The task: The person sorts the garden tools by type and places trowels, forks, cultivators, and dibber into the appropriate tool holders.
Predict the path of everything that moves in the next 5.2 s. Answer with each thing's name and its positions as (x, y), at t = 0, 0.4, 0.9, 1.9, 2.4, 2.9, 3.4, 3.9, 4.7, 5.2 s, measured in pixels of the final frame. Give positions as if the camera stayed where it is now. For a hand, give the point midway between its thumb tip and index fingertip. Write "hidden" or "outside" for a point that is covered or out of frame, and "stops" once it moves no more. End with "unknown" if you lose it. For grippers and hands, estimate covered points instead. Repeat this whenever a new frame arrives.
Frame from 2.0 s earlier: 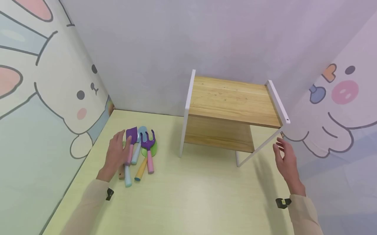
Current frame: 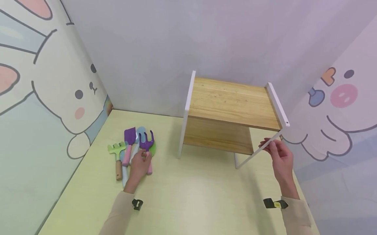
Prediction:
purple garden fork with pink handle: (147, 149) (149, 150) (150, 150) (152, 149) (154, 147) (157, 143) (159, 142) (165, 140) (188, 134) (209, 125)
left hand: (146, 153) (148, 157) (149, 158) (153, 157) (154, 155) (157, 153) (160, 153) (166, 153) (188, 147) (209, 139)

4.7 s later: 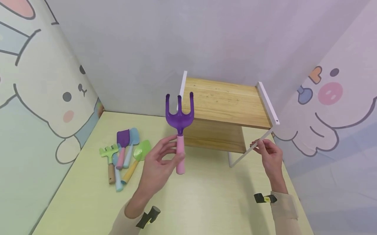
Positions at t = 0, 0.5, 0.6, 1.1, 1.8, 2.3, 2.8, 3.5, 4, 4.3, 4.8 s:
purple garden fork with pink handle: (180, 134) (201, 125) (204, 123) (218, 115) (227, 104) (233, 101) (239, 102) (244, 100) stops
left hand: (181, 148) (201, 139) (204, 137) (218, 128) (230, 114) (238, 109) (245, 109) (250, 108) (255, 108) (253, 104) (250, 107)

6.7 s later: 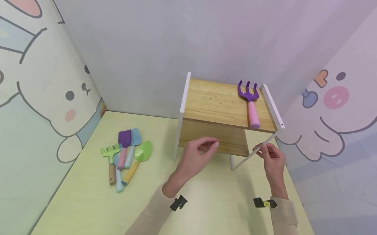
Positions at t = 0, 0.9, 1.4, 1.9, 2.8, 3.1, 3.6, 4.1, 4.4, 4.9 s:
left hand: (220, 146) (193, 159) (179, 162) (169, 165) (147, 166) (142, 167) (133, 168) (131, 173) (132, 174) (136, 175)

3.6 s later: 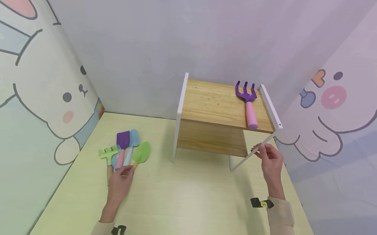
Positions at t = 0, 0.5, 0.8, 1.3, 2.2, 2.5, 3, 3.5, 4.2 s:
green trowel with yellow handle: (137, 163) (137, 163) (137, 163) (139, 165) (147, 167) (148, 166) (153, 166) (159, 166) (175, 166)
left hand: (131, 169) (129, 174) (130, 176) (134, 176) (143, 180) (145, 180) (149, 181) (155, 182) (170, 181)

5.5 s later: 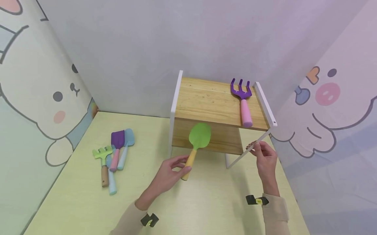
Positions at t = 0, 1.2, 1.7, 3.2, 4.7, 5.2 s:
green trowel with yellow handle: (194, 149) (213, 132) (219, 131) (226, 131) stops
left hand: (191, 165) (212, 143) (219, 141) (230, 141) (229, 139) (227, 143)

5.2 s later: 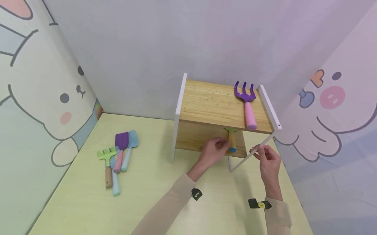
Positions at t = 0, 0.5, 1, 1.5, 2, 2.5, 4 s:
left hand: (231, 145) (228, 151) (223, 155) (214, 160) (201, 164) (190, 167) (154, 162)

